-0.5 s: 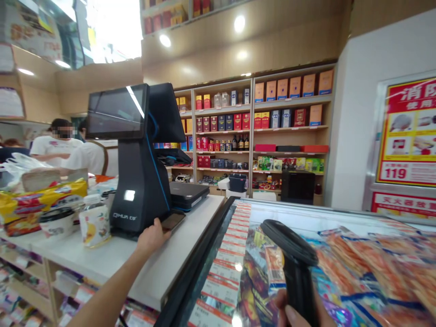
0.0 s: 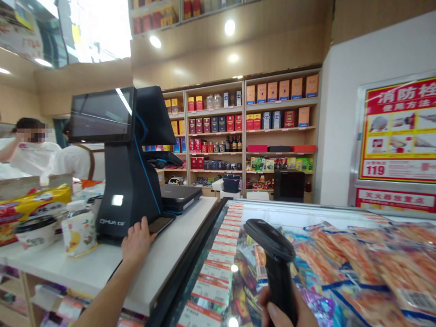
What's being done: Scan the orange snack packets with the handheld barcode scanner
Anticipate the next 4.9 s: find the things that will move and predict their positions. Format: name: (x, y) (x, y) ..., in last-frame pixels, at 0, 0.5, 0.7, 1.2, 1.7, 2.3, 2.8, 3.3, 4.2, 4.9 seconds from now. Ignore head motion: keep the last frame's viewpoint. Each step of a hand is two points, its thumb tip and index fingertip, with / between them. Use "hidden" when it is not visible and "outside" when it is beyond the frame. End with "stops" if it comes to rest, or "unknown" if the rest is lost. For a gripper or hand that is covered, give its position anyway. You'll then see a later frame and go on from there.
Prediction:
black and yellow barcode scanner: hidden (258, 269) (232, 278) outside outside outside outside outside outside outside
orange snack packet: (262, 263) (262, 263) (262, 263) (277, 233) (303, 228) (315, 235) (304, 239) (289, 245) (259, 261) (240, 267)
left hand: (153, 231)/(144, 219) (234, 270)/(232, 255) (255, 289)/(251, 281) outside (264, 326)/outside outside outside outside outside outside

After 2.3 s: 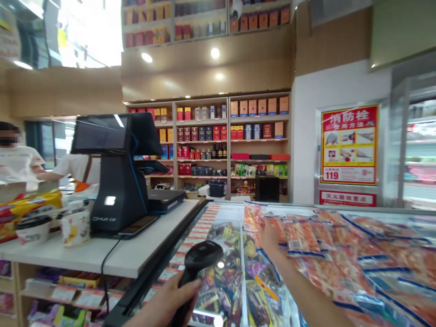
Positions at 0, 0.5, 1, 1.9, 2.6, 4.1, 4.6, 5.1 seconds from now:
black and yellow barcode scanner: (191, 277) (171, 277) (160, 285) (133, 277) (154, 271) (298, 264) (273, 263) (309, 249)
orange snack packet: (254, 218) (245, 220) (233, 223) (215, 236) (197, 232) stops
orange snack packet: hidden hidden hidden (258, 237) (258, 237) hidden (224, 236) hidden
left hand: (202, 275)/(196, 293) (184, 269)/(178, 286) (174, 279)/(168, 294) (150, 269)/(140, 287) (167, 268)/(158, 284) unknown
right hand: (259, 224)/(260, 220) (251, 227)/(251, 221) (242, 230)/(241, 225) (223, 236)/(222, 236) (221, 235)/(218, 228) (292, 248)/(290, 263) (268, 242)/(267, 256) (302, 232)/(301, 247)

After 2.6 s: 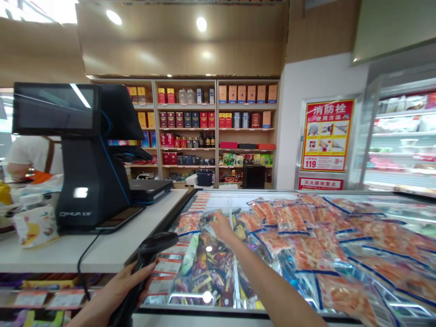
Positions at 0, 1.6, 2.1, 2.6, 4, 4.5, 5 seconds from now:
black and yellow barcode scanner: (144, 266) (291, 243) (268, 245) (300, 230) (293, 224) (264, 246) (266, 237)
orange snack packet: (249, 222) hidden (217, 223) hidden (204, 219) stops
orange snack packet: hidden hidden hidden (278, 240) hidden hidden (215, 219)
right hand: (213, 222)/(211, 216) (285, 229)/(283, 244) (263, 226)/(262, 239) (295, 215)/(293, 228) (290, 212)/(290, 221) (261, 227)/(256, 241) (263, 221)/(260, 233)

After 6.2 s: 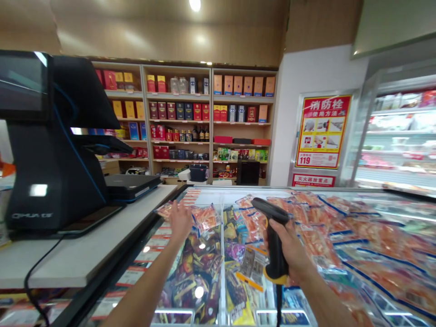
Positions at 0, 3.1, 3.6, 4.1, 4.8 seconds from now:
black and yellow barcode scanner: (275, 236) (292, 255) (247, 275) (259, 253) (293, 246)
orange snack packet: hidden hidden hidden (178, 227) (160, 232)
right hand: (270, 220)/(265, 229) (287, 234)/(283, 251) (238, 253)/(237, 269) (251, 234)/(250, 253) (286, 228)/(286, 244)

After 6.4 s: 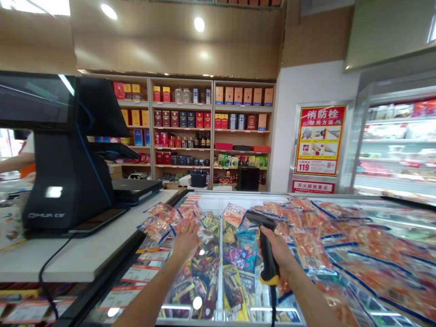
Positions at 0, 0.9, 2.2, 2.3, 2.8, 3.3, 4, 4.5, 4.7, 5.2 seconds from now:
black and yellow barcode scanner: (266, 243) (283, 241) (274, 240) (279, 241) (307, 247) (296, 254) (265, 257) (301, 245) (307, 245) (305, 242)
orange snack packet: (189, 221) (189, 221) (165, 240) (163, 248) stops
orange snack packet: (234, 215) hidden (191, 223) (191, 223) (191, 223) (191, 223) hidden hidden hidden hidden
orange snack packet: hidden hidden hidden hidden (280, 270) (239, 242) (203, 230) (193, 226) (191, 225) (180, 221)
right hand: (261, 226)/(259, 242) (278, 225)/(276, 238) (270, 226)/(268, 237) (275, 226)/(273, 237) (300, 231)/(299, 241) (289, 234)/(287, 248) (260, 234)/(258, 254) (293, 228)/(296, 239) (299, 228)/(301, 239) (298, 227)/(299, 237)

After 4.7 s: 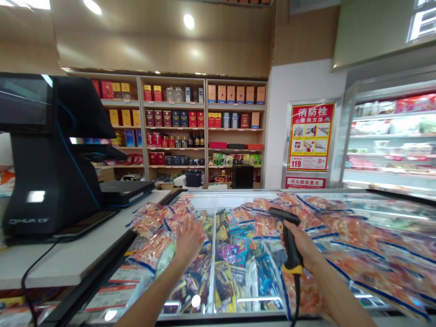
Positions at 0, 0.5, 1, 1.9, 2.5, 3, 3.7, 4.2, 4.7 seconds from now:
black and yellow barcode scanner: (289, 237) (287, 235) (300, 235) (250, 254) (282, 242) (304, 241) (285, 244) (262, 245) (259, 245)
orange snack packet: (180, 224) (169, 221) (172, 229) stops
orange snack packet: (242, 215) (242, 215) (241, 214) (212, 215) (188, 217) (197, 224) stops
orange snack packet: (266, 227) (266, 227) (266, 227) (266, 227) (266, 227) (266, 227) (237, 227) (224, 226) (211, 226)
left hand: (198, 231)/(197, 220) (177, 228)/(183, 220) (236, 224)/(232, 222) (207, 225)/(204, 224) (174, 221)/(177, 221) (238, 228)/(235, 224) (228, 232)/(225, 230) unknown
right hand: (282, 222)/(284, 232) (281, 220)/(282, 231) (294, 222)/(293, 232) (245, 233)/(242, 252) (275, 225)/(275, 237) (297, 227)/(297, 237) (280, 226)/(278, 239) (257, 226)/(255, 238) (253, 226)/(252, 241)

